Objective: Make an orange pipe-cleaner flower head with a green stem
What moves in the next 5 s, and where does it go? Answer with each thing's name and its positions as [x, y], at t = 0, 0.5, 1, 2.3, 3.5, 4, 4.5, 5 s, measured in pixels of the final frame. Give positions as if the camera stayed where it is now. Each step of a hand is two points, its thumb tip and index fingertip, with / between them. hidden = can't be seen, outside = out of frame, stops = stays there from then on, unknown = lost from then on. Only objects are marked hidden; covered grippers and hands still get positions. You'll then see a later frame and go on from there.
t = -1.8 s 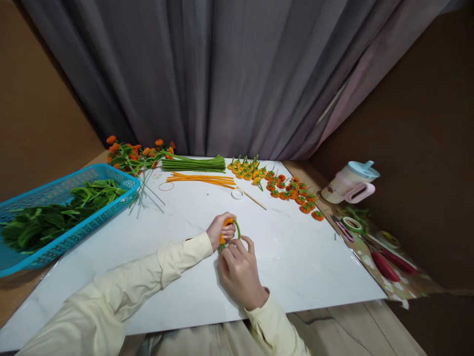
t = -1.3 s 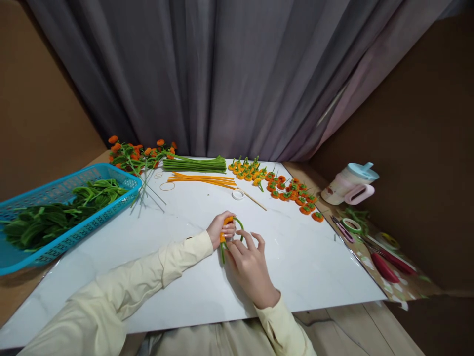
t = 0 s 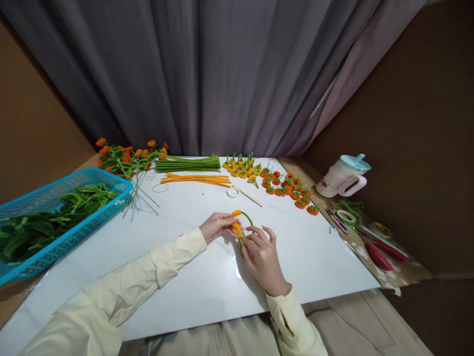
orange pipe-cleaner flower with green stem: [236, 222] [236, 221] [236, 221] [235, 221] [240, 218] [243, 211] [249, 222] [243, 224]
left hand: [239, 217]/[241, 224] [238, 215]/[241, 223] [237, 213]/[241, 224] [235, 210]/[240, 220] [236, 219]/[246, 219] [242, 219]/[247, 219] [243, 238]/[249, 230] [246, 231]/[245, 230]
right hand: [246, 239]/[240, 246] [249, 236]/[240, 236] [248, 238]/[239, 240] [250, 237]/[241, 238] [251, 237]/[243, 234] [253, 232]/[249, 229] [252, 232]/[247, 233] [249, 234]/[242, 233]

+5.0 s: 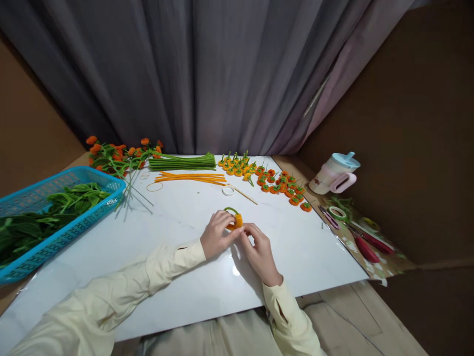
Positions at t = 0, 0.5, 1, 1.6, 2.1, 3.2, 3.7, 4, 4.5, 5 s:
orange pipe-cleaner flower with green stem: [238, 222] [235, 225] [230, 234] [239, 228] [238, 227] [219, 214] [208, 211] [208, 215] [208, 210] [206, 206]
left hand: [240, 228]/[240, 227] [239, 231]/[234, 235] [234, 237]/[225, 238] [240, 225]/[234, 235] [240, 232]/[228, 237] [222, 204]/[221, 211] [212, 209]/[206, 213] [211, 211]/[205, 216] [210, 196]/[211, 206] [208, 192]/[207, 201]
right hand: [243, 231]/[237, 229] [240, 236]/[235, 238] [239, 239]/[236, 244] [234, 235]/[231, 243] [249, 230]/[246, 244] [230, 222]/[228, 228] [232, 224]/[224, 222] [227, 225]/[223, 228] [225, 227]/[224, 233] [225, 231]/[228, 238]

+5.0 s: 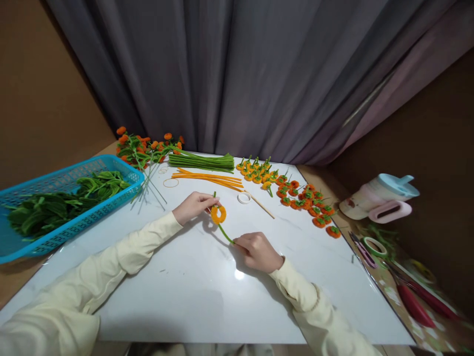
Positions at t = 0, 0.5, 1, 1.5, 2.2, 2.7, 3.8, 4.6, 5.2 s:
orange pipe-cleaner flower with green stem: [218, 214] [213, 213] [213, 240] [227, 227] [229, 231] [227, 237] [225, 241] stops
left hand: [222, 199]/[221, 207] [220, 193]/[222, 203] [234, 226]/[230, 228] [230, 218]/[214, 230] [223, 223]/[206, 233] [214, 230]/[200, 241] [225, 244]/[236, 234] [223, 247]/[224, 250] [224, 243]/[227, 244]
right hand: [236, 244]/[237, 252] [231, 246]/[228, 241] [229, 239]/[226, 236] [235, 232]/[235, 233] [240, 237]/[247, 242] [244, 244]/[250, 247] [236, 244]/[230, 246] [242, 252]/[237, 256] [236, 244]/[230, 242]

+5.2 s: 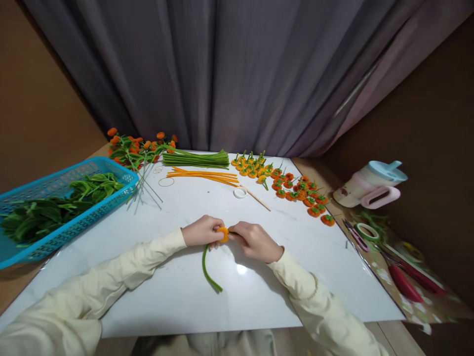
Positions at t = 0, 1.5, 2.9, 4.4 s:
orange pipe-cleaner flower with green stem: [222, 234] [224, 230] [221, 225] [224, 214]
left hand: [221, 237]/[224, 238] [225, 225]/[225, 230] [227, 220]/[225, 226] [227, 209]/[228, 210]
right hand: [233, 237]/[227, 236] [233, 231]/[233, 236] [231, 223]/[230, 231] [228, 227]/[226, 236]

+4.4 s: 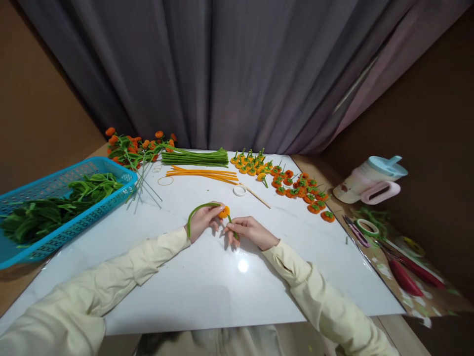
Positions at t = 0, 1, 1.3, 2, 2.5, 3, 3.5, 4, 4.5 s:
orange pipe-cleaner flower with green stem: [224, 212] [225, 223] [224, 225] [231, 227] [231, 226] [229, 223] [228, 219] stops
left hand: [226, 207]/[227, 208] [228, 211]/[235, 211] [228, 211]/[234, 205] [226, 213]/[222, 222] [233, 220]/[222, 228] [229, 220]/[221, 229] [225, 214]/[222, 222] stops
right hand: [227, 224]/[226, 234] [224, 223]/[224, 222] [223, 225]/[223, 228] [233, 227]/[229, 226] [234, 227]/[230, 225] [231, 223]/[229, 219] [228, 225]/[226, 213] [228, 227]/[226, 217] [228, 224]/[228, 213]

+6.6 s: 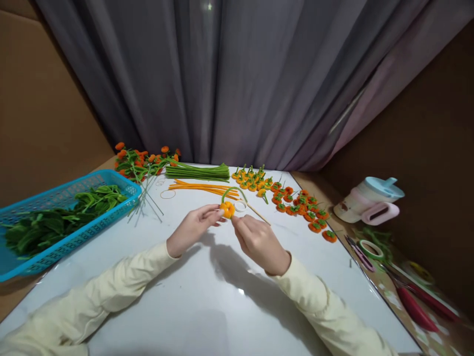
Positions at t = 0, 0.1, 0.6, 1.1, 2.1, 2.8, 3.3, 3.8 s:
orange pipe-cleaner flower with green stem: [227, 209] [222, 213] [222, 216] [221, 225] [221, 226] [221, 221] [221, 221] [220, 217]
left hand: [223, 211]/[224, 210] [227, 217]/[232, 212] [223, 215]/[232, 210] [224, 225]/[228, 230] [220, 231]/[227, 227] [219, 227]/[229, 212] [224, 226]/[231, 214] [222, 220]/[226, 213]
right hand: [237, 225]/[231, 225] [231, 230]/[225, 231] [230, 233]/[227, 236] [234, 231]/[229, 234] [231, 231]/[230, 240] [225, 226]/[223, 237] [225, 229]/[226, 238] [225, 225]/[225, 235]

